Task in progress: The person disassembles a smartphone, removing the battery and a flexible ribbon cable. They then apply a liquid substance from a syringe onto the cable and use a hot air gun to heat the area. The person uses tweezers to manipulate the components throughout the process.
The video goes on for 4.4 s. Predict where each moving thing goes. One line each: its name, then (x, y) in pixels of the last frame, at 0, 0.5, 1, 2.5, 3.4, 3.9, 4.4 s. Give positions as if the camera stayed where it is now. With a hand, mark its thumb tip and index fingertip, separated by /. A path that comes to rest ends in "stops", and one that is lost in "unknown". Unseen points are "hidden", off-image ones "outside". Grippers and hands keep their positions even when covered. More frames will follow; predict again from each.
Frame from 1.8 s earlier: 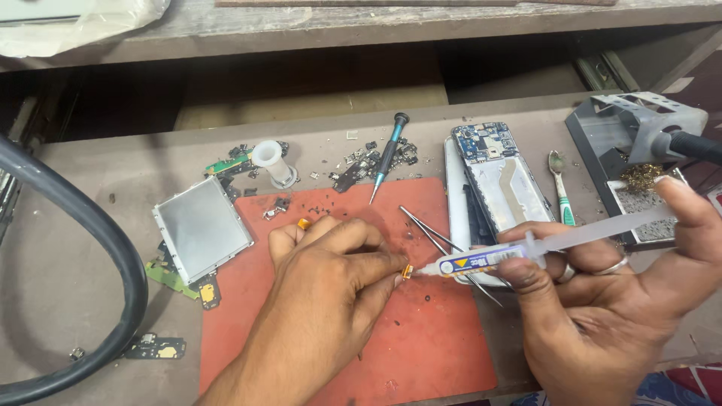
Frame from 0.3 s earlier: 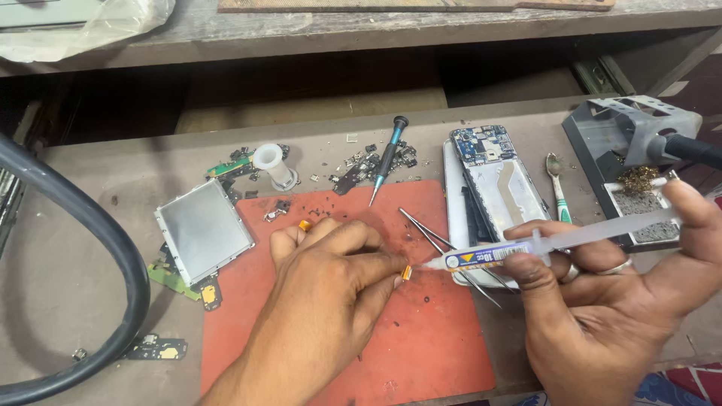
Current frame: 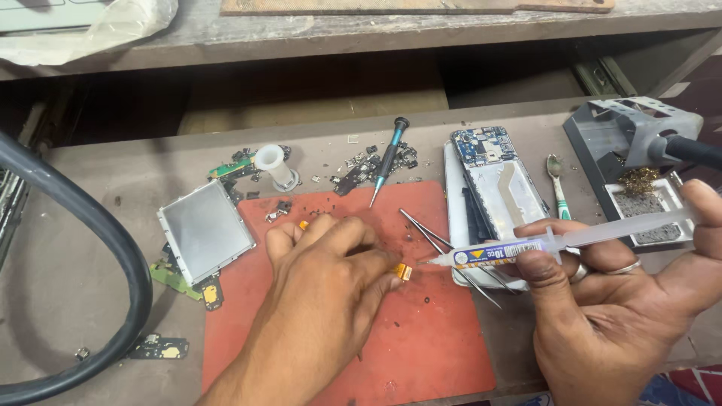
flux syringe with blue label: (551, 242) (561, 241) (533, 249) (506, 244) (470, 237) (465, 232) (341, 239)
orange flexible ribbon cable: (400, 271) (332, 206) (355, 242) (340, 233) stops
left hand: (389, 284)/(397, 271) (366, 292)/(403, 276) (379, 278)/(390, 265) (458, 312)/(462, 223) (429, 284)/(441, 208) unknown
right hand: (532, 245)/(685, 191) (538, 245)/(690, 198) (522, 253)/(665, 196) (518, 260)/(561, 292) (477, 253)/(493, 237) (463, 262)/(480, 245) (287, 209)/(297, 139)

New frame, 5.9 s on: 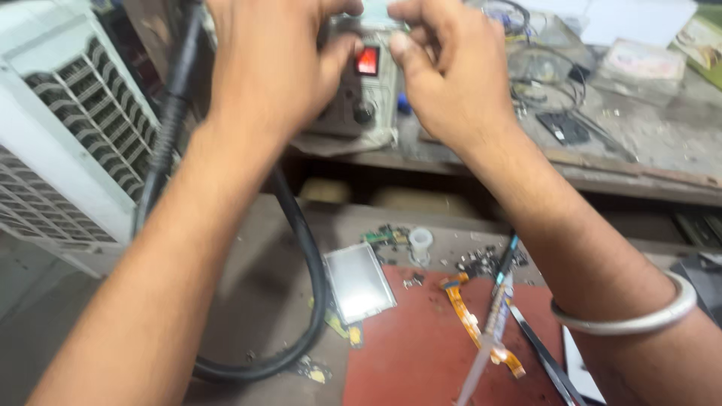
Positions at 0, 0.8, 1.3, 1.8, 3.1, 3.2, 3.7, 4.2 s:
black hot air gun with hose: (187, 54) (178, 49) (153, 28) (466, 181) (587, 237) (578, 231) (554, 251) (536, 267)
metal tweezers: (546, 359) (546, 359) (546, 359) (546, 359) (546, 359) (546, 359) (546, 359) (562, 386)
left hand: (347, 45)/(338, 2) (159, 57)/(193, 80) (115, 42)/(188, 49) (358, 229)/(381, 136) (606, 326)/(620, 228) (614, 322)/(613, 208) (604, 349)/(585, 272) (573, 357)/(560, 278)
right hand: (399, 41)/(397, 15) (400, 32)/(397, 8) (432, 70)/(429, 38) (563, 298)/(646, 212) (576, 304)/(590, 268) (588, 298)/(602, 259) (588, 384)/(600, 360) outside/(584, 373)

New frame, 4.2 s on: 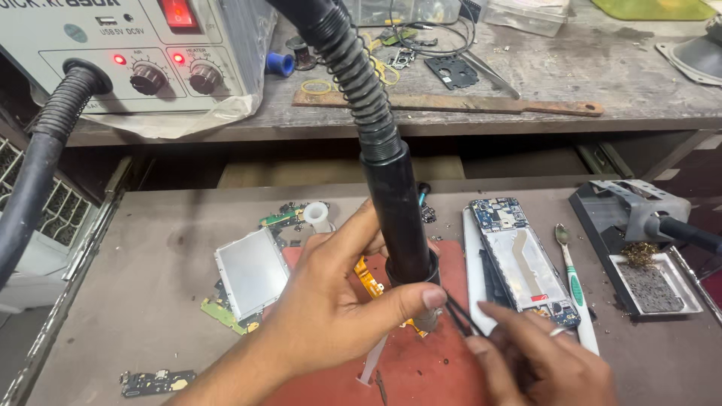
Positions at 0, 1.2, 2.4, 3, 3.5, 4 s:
metal tweezers: (469, 325) (510, 366) (504, 373) stops
left hand: (436, 298)/(425, 221) (432, 296)/(417, 232) (439, 297)/(425, 223) (441, 300)/(427, 224) (441, 301)/(429, 230) (437, 298)/(411, 183)
right hand: (478, 341)/(490, 307) (483, 361)/(495, 352) (473, 368)/(480, 355) (470, 374)/(477, 360) stops

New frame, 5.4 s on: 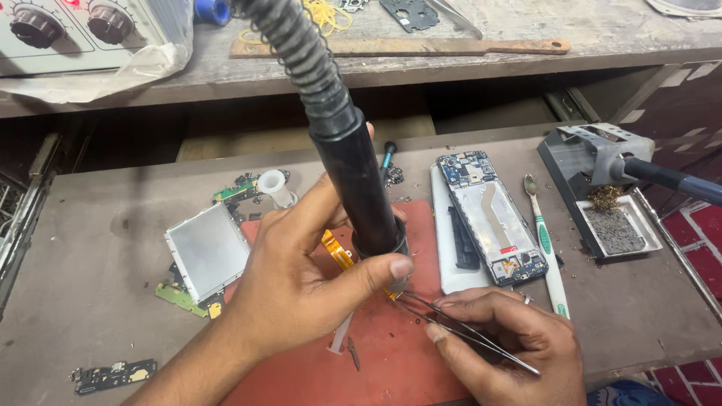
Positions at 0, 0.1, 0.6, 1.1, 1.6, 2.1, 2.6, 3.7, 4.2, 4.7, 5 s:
metal tweezers: (468, 333) (468, 332) (469, 335) (468, 332) (466, 334) (462, 343) stops
left hand: (404, 265)/(370, 136) (403, 265)/(368, 135) (407, 265)/(379, 142) (405, 262)/(380, 151) (403, 261)/(386, 178) (401, 260)/(381, 162) (401, 262)/(384, 179) (401, 261)/(381, 161) (399, 262)/(371, 146) (401, 262)/(377, 154) (401, 261)/(373, 145)

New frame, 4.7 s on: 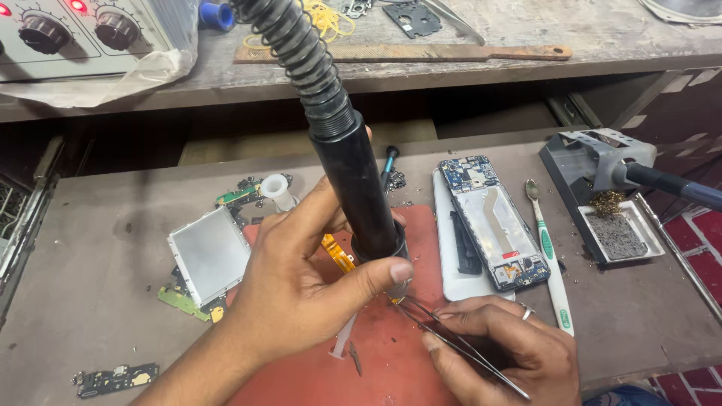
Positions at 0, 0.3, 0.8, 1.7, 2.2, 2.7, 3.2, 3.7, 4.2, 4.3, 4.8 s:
black hot air gun with hose: (359, 189) (359, 189) (358, 190) (358, 191) (356, 189) (351, 181) stops
metal tweezers: (463, 346) (462, 346) (463, 345) (465, 344) (496, 327) (542, 245) (469, 236) (446, 253) stops
left hand: (403, 267)/(379, 159) (403, 267)/(375, 151) (401, 265)/(376, 158) (401, 266)/(370, 148) (401, 265)/(366, 144) (398, 260)/(355, 132) stops
right hand: (435, 343)/(444, 326) (434, 344)/(443, 328) (435, 345)/(444, 326) (435, 344)/(444, 325) (468, 331)/(473, 310) (511, 267)/(553, 208) (450, 266)/(491, 175) (445, 274)/(447, 241) (448, 277)/(448, 250) stops

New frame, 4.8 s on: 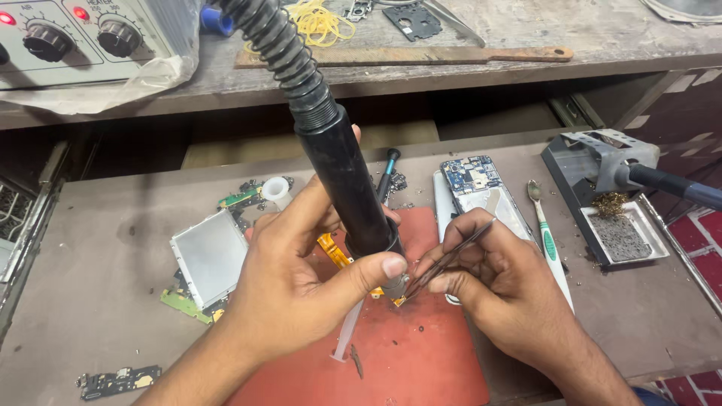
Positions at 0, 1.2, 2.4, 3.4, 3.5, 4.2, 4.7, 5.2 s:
black hot air gun with hose: (345, 184) (345, 184) (344, 184) (344, 182) (342, 181) (300, 155) (286, 146) (294, 151)
metal tweezers: (448, 259) (447, 261) (450, 262) (454, 257) (462, 252) (499, 266) (503, 267) (475, 256)
left hand: (397, 264)/(354, 140) (396, 265)/(356, 140) (395, 263)/(356, 141) (397, 264)/(355, 141) (396, 262)/(349, 135) (371, 232)/(310, 102) (365, 224)/(297, 95) (368, 233)/(303, 104)
right hand: (446, 278)/(448, 253) (445, 282)/(444, 257) (448, 283)/(447, 254) (452, 282)/(451, 249) (458, 279)/(458, 243) (477, 280)/(488, 263) (490, 271)/(496, 258) (479, 269)/(481, 243)

